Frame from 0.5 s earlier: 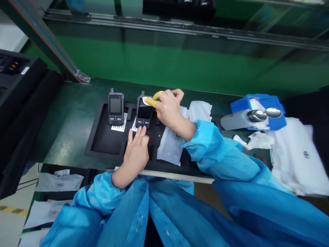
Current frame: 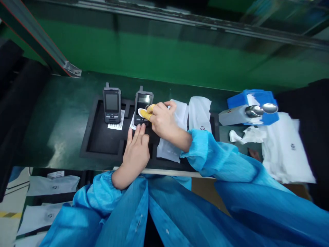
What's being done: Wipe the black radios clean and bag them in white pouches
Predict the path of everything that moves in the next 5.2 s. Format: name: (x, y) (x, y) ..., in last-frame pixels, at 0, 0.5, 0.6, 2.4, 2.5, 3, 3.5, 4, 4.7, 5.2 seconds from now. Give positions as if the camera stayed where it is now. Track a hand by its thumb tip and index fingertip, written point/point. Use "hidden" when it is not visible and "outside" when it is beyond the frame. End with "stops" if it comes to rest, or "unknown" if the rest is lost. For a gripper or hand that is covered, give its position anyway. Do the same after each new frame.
black handheld radio: (143, 108) (143, 108) (143, 108) (143, 108) (143, 108) (143, 108) (141, 105) (183, 80) (181, 104) (179, 106)
white pouch with recycling logo: (290, 147) (290, 147) (290, 147) outside outside (170, 144) (141, 154) (148, 149) stops
small white cleaning wipe: (141, 113) (139, 101) (138, 109) (234, 145) (234, 145) (234, 145) (234, 145) hidden hidden hidden
left hand: (143, 141)/(149, 138) (142, 141)/(149, 139) (142, 142)/(149, 138) (182, 141)/(179, 117) (180, 138)/(175, 116) (183, 128)/(168, 120) (144, 135)/(137, 134) (149, 134)/(142, 133) (155, 138)/(145, 139) (154, 134)/(144, 138)
right hand: (150, 115)/(142, 118) (149, 102)/(141, 108) (144, 110)/(138, 115) outside unknown

